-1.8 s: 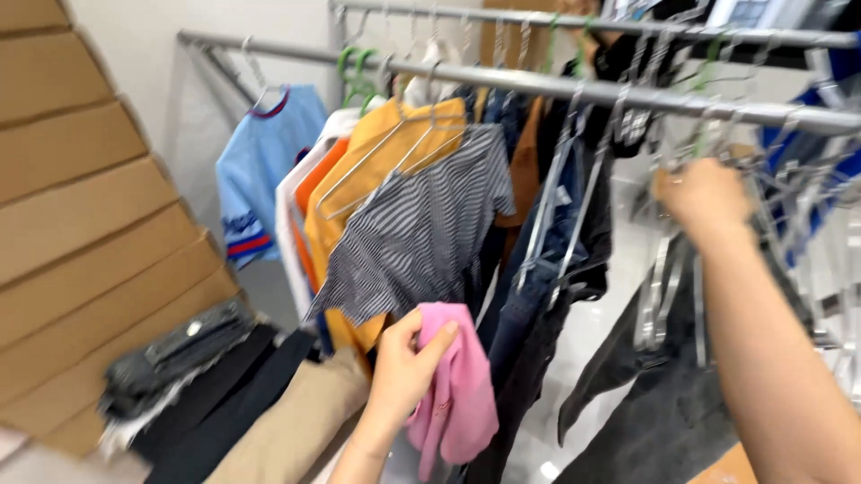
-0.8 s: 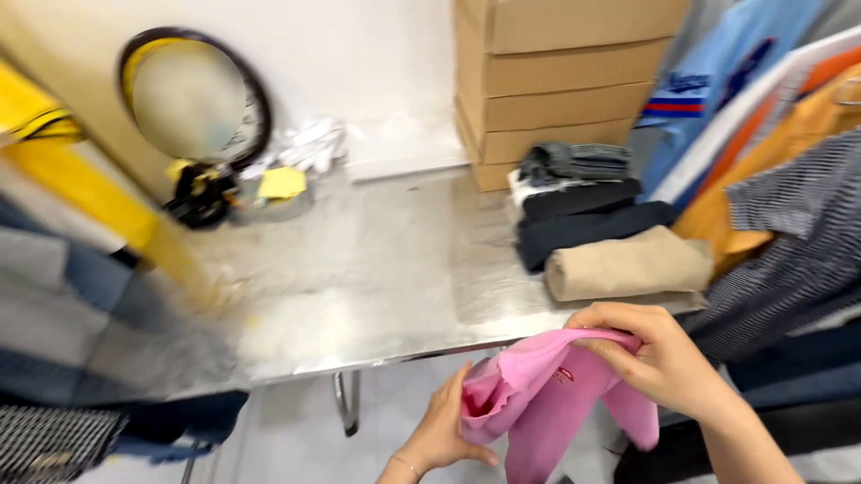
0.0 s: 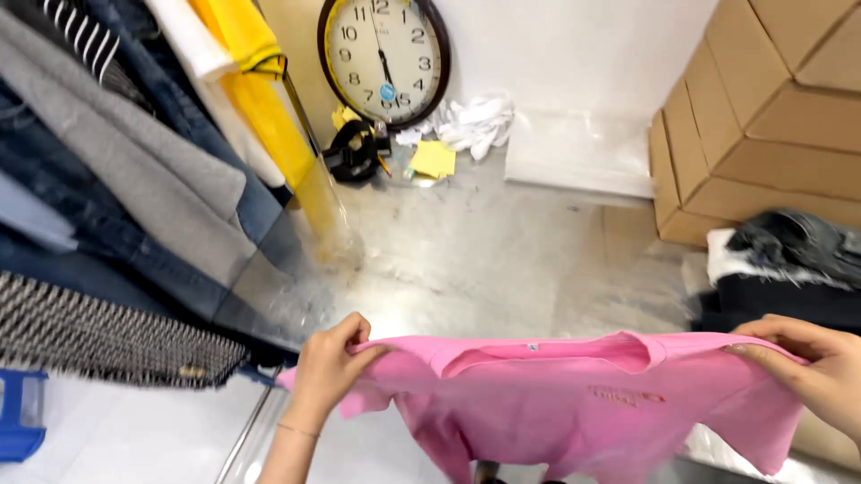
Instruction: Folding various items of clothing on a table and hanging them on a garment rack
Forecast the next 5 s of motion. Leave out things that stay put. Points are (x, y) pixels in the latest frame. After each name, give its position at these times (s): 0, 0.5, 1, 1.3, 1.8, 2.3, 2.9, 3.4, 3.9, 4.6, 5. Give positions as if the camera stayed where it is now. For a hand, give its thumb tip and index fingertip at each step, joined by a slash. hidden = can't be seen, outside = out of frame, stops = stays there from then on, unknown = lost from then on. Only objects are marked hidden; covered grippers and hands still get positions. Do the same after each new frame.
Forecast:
pink T-shirt: (552, 403) (519, 272) (511, 252) (510, 261) (506, 270) (502, 270) (517, 285) (518, 288) (512, 271) (512, 276) (509, 278)
left hand: (388, 347)/(360, 349) (425, 188)/(415, 191) (440, 199)/(419, 203) (380, 241)/(382, 237) (391, 250)/(378, 238) (370, 219)/(361, 229) (473, 236)/(467, 232) (461, 238)/(450, 213) (460, 241)/(449, 216) (442, 213)/(441, 209) (421, 238)/(427, 238)
right hand: (735, 342)/(730, 347) (626, 215)/(629, 218) (605, 223)/(616, 240) (658, 284)/(671, 289) (615, 277)/(633, 258) (591, 270)/(599, 257) (656, 298)/(691, 297) (659, 312)/(679, 319) (540, 290)/(539, 278) (602, 237)/(608, 232) (629, 286)/(610, 281)

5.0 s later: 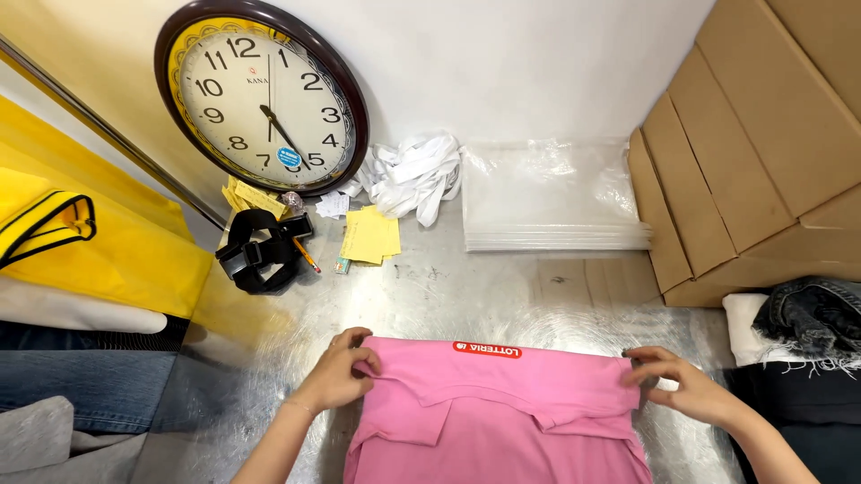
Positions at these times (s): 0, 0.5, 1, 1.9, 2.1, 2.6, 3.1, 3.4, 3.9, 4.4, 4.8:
pink T-shirt: (498, 410) (498, 440) (501, 477) outside outside outside outside (510, 471) (511, 475) outside (499, 469)
left hand: (371, 376)/(380, 374) (362, 389)/(381, 384) (388, 438)/(387, 399) (390, 432)/(395, 422) outside/(395, 463) (392, 445)/(396, 422) (396, 482)/(381, 459) (393, 452)/(393, 426) outside/(411, 452) outside outside
right hand: (645, 388)/(620, 380) (620, 392)/(602, 390) (593, 445)/(584, 400) (604, 432)/(605, 423) outside (601, 445)/(598, 417) (608, 475)/(602, 434) (600, 426)/(588, 402) (599, 457)/(593, 406) outside/(598, 481) outside/(504, 456)

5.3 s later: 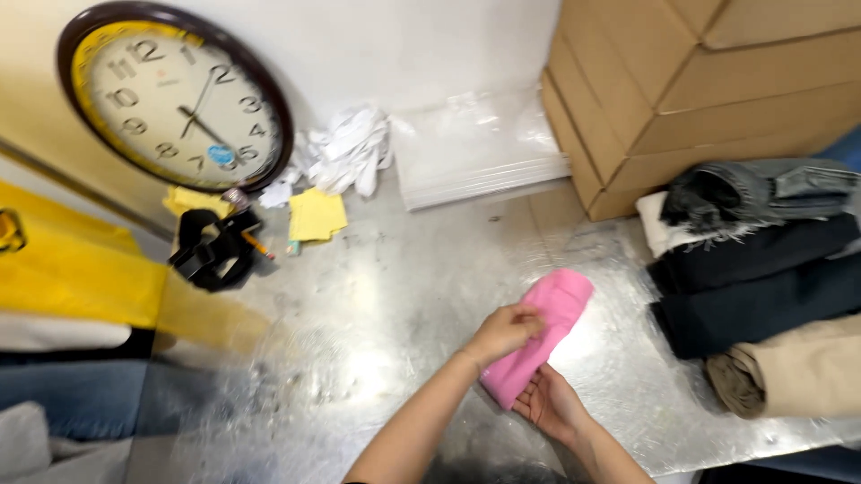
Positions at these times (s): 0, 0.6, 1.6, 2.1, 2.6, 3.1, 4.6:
pink T-shirt: (541, 336) (558, 330) (804, 247) (827, 253) stops
left hand: (542, 323)/(544, 319) (558, 357)/(541, 327) (602, 364)/(572, 323) (713, 403)/(698, 370) outside outside outside
right hand: (530, 360)/(511, 369) (560, 322)/(560, 328) (779, 264)/(806, 263) outside outside outside outside

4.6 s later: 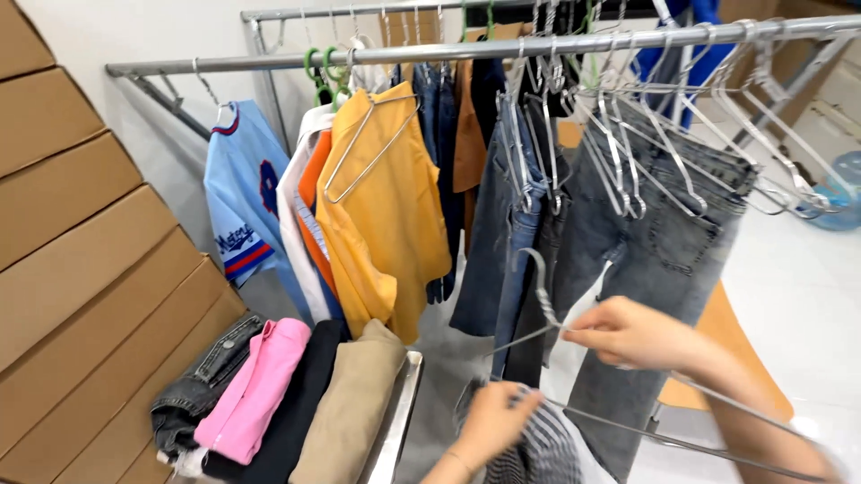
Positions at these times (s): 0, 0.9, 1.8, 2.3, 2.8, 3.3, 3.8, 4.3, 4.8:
black-and-white gingham dress: (525, 441) (501, 319) (521, 325) outside outside outside outside outside outside
silver wire hanger: (619, 383) (690, 188) (592, 138) hidden hidden hidden hidden hidden hidden
left hand: (542, 394)/(510, 416) (498, 264)/(482, 290) (508, 261)/(511, 263) outside outside outside unknown
right hand: (560, 334)/(600, 348) (647, 136)/(657, 148) (555, 219)/(542, 178) (478, 456)/(469, 473) outside outside outside outside outside

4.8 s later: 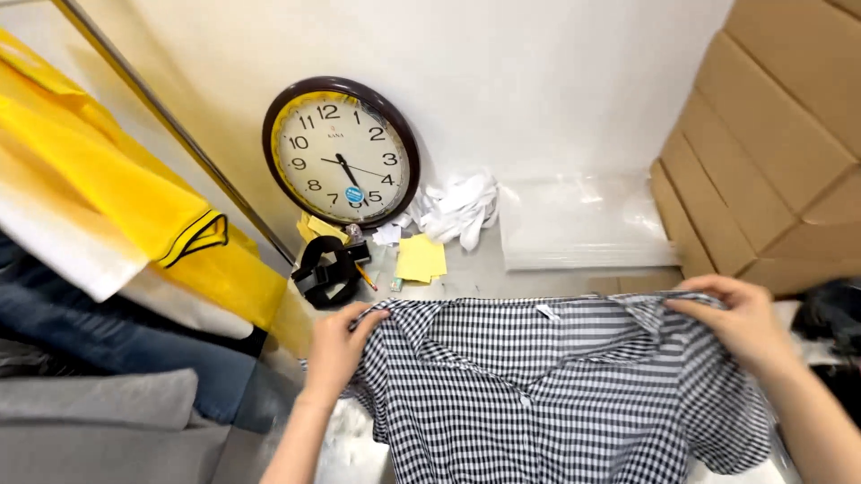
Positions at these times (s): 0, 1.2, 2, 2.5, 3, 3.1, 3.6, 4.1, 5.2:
black-and-white gingham dress: (538, 397) (521, 388) (519, 399) (522, 430) (521, 466) (527, 468) outside outside outside
left hand: (385, 317)/(379, 313) (384, 348)/(383, 356) (435, 336)/(420, 322) (415, 374)/(424, 367) (408, 394)/(420, 389) (415, 422)/(425, 410) (406, 427)/(429, 415) (419, 477)/(429, 435) (433, 452)/(441, 451)
right hand: (673, 311)/(676, 298) (687, 349)/(688, 350) (590, 332)/(601, 318) (619, 371)/(615, 367) (634, 407)/(620, 391) (628, 433)/(619, 412) (631, 436)/(620, 425) (621, 478)/(612, 444) (624, 463)/(607, 444)

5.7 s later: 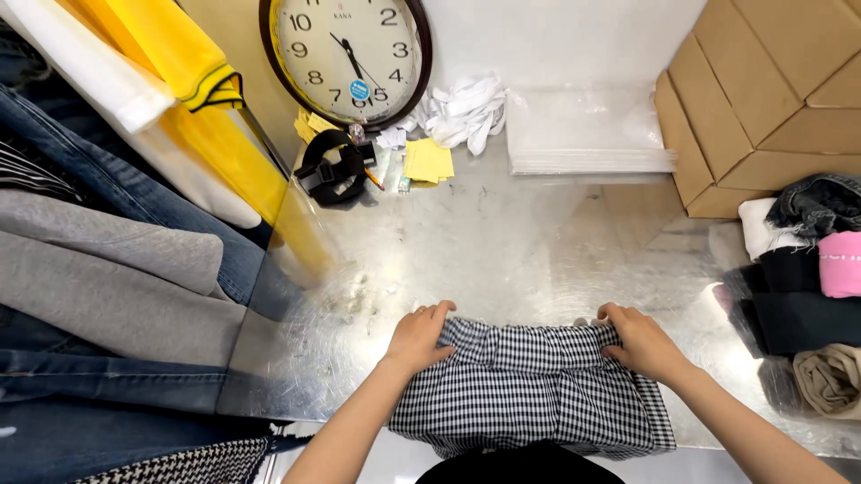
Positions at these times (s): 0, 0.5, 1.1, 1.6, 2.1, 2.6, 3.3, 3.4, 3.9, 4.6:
black-and-white gingham dress: (527, 383) (532, 385) (542, 383) (532, 398) (530, 402) (537, 390) (534, 395) (534, 394) (532, 402) (534, 373)
left hand: (450, 350)/(453, 314) (452, 374)/(452, 354) (458, 337)/(465, 329) (465, 381)/(471, 344) (471, 399)/(468, 377) (453, 347)/(465, 338) (460, 357)/(470, 331) (458, 340)/(466, 328) (463, 381)/(464, 339) (464, 381)/(457, 351)
right hand: (608, 351)/(601, 321) (606, 379)/(604, 352) (616, 338)/(607, 323) (607, 385)/(602, 351) (612, 419)/(613, 392) (612, 350)/(602, 334) (606, 363)/(596, 335) (608, 349)/(600, 328) (602, 383)/(596, 342) (601, 411)/(601, 386)

